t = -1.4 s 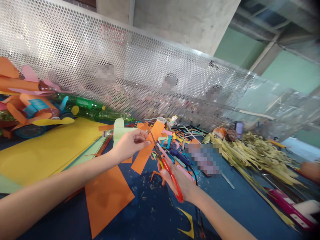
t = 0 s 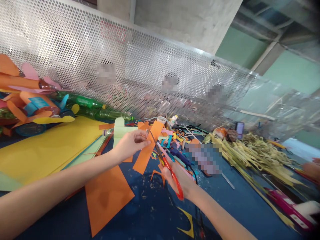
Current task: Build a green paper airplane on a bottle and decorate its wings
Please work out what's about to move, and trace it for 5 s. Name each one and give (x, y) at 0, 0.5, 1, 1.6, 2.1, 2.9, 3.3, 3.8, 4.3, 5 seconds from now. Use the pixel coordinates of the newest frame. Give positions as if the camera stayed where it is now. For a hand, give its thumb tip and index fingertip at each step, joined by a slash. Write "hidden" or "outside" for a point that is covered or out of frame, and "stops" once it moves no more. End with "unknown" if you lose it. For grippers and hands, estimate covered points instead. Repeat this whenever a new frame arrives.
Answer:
orange paper strip: (149, 147) (148, 147) (148, 150) (149, 151) (155, 151) (156, 152) (155, 152) (153, 153) (152, 153) (156, 159)
left hand: (151, 143)/(147, 140) (152, 143)/(149, 142) (153, 144)/(152, 147) (153, 144)/(149, 149) (155, 144)/(153, 151) (155, 144)/(153, 152) (155, 144)/(153, 151) (154, 140)/(153, 146) (153, 139)/(150, 144) (155, 144)/(152, 148)
right hand: (160, 168)/(156, 168) (160, 169)/(156, 169) (163, 171)/(159, 175) (165, 172)/(160, 175) (167, 164)/(161, 178) (166, 165)/(166, 183) (165, 165)/(165, 182) (163, 165)/(167, 184) (162, 170)/(154, 173) (163, 169)/(155, 177)

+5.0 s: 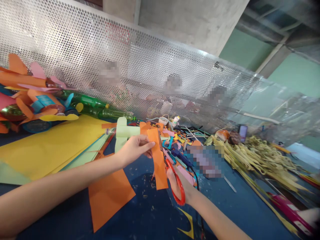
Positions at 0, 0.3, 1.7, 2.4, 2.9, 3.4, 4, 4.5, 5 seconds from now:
orange paper strip: (158, 159) (158, 159) (145, 151) (139, 150) (141, 155) (140, 154) (139, 148) (141, 148) (146, 138)
red and yellow scissors: (170, 169) (169, 169) (168, 163) (167, 164) (167, 164) (169, 164) (169, 163) (171, 163) (172, 163)
left hand: (158, 143)/(155, 148) (157, 143)/(154, 149) (152, 135)/(150, 140) (152, 138)/(150, 145) (154, 142)/(153, 147) (155, 142)/(154, 148) (152, 139)/(148, 146) (151, 139)/(148, 142) (161, 152)/(157, 150)
right hand: (165, 169)/(157, 176) (163, 169)/(163, 179) (163, 164)/(166, 174) (164, 164)/(160, 175) (164, 163)/(160, 175) (165, 161)/(166, 176) (165, 160)/(162, 168) unknown

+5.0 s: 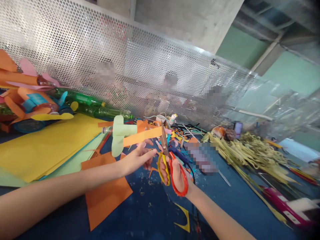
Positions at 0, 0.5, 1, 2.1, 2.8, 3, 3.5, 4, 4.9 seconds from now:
orange paper strip: (142, 136) (135, 131) (131, 132) (132, 131) (134, 128) (134, 127) (135, 125) (137, 125) (143, 130)
red and yellow scissors: (169, 160) (164, 162) (164, 162) (165, 161) (164, 162) stops
left hand: (157, 150)/(154, 148) (148, 136)/(151, 140) (147, 135)/(148, 137) (149, 137)/(149, 139) (145, 133)/(146, 139) (145, 133)/(146, 139) (145, 132)/(145, 138) (146, 133)/(146, 137) (150, 139)/(150, 146)
right hand: (168, 157)/(159, 165) (166, 160)/(160, 170) (162, 162)/(156, 178) (161, 160)/(161, 171) unknown

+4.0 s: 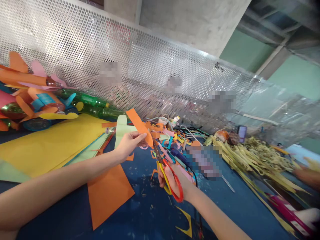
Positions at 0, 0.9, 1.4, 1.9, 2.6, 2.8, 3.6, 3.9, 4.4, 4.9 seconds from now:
orange paper strip: (140, 127) (146, 132) (146, 132) (146, 132) (146, 132) (149, 135) (149, 135) (150, 135) (148, 135) (151, 140)
left hand: (149, 134)/(149, 139) (153, 140)/(152, 147) (154, 140)/(152, 148) (153, 139)/(154, 145) (152, 136)/(151, 139) (153, 138)/(153, 142) (154, 139)/(154, 142) (153, 139)/(153, 142) (152, 137)/(153, 139) (154, 142)/(156, 145)
right hand: (163, 165)/(163, 183) (164, 165)/(162, 181) (163, 164)/(167, 182) (164, 164)/(163, 176) (162, 166)/(162, 180) (163, 167)/(163, 180) (164, 166)/(161, 175) (163, 166)/(161, 176) (161, 167)/(163, 179) (164, 169)/(158, 178)

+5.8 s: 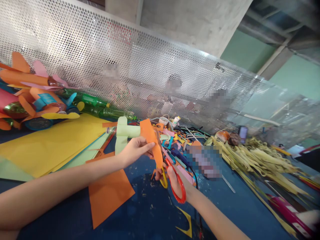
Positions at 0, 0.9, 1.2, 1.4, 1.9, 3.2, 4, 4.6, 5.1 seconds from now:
right hand: (165, 166)/(161, 181) (164, 166)/(162, 174) (163, 166)/(162, 174) (163, 166)/(161, 174) (163, 165)/(164, 176) (162, 170)/(157, 175) (162, 170)/(162, 177) stops

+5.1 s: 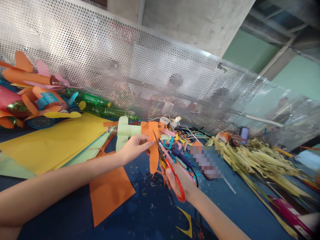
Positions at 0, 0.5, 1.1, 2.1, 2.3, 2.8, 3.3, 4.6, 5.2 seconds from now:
orange paper strip: (154, 147) (156, 149) (156, 149) (155, 151) (157, 155) (158, 156) (159, 156) (151, 155) (151, 159)
left hand: (158, 142)/(157, 147) (158, 144)/(157, 149) (159, 145)/(159, 149) (157, 139)/(154, 143) (158, 141)/(155, 146) (160, 143)/(156, 147) (159, 142)/(157, 146) (153, 136)/(155, 141) (156, 140)/(156, 147)
right hand: (163, 168)/(162, 175) (165, 167)/(165, 182) (165, 163)/(169, 183) (162, 172)/(153, 172) (161, 171)/(152, 169) (161, 170)/(155, 175) (161, 169)/(164, 181) (162, 167)/(167, 180) (161, 169)/(162, 180)

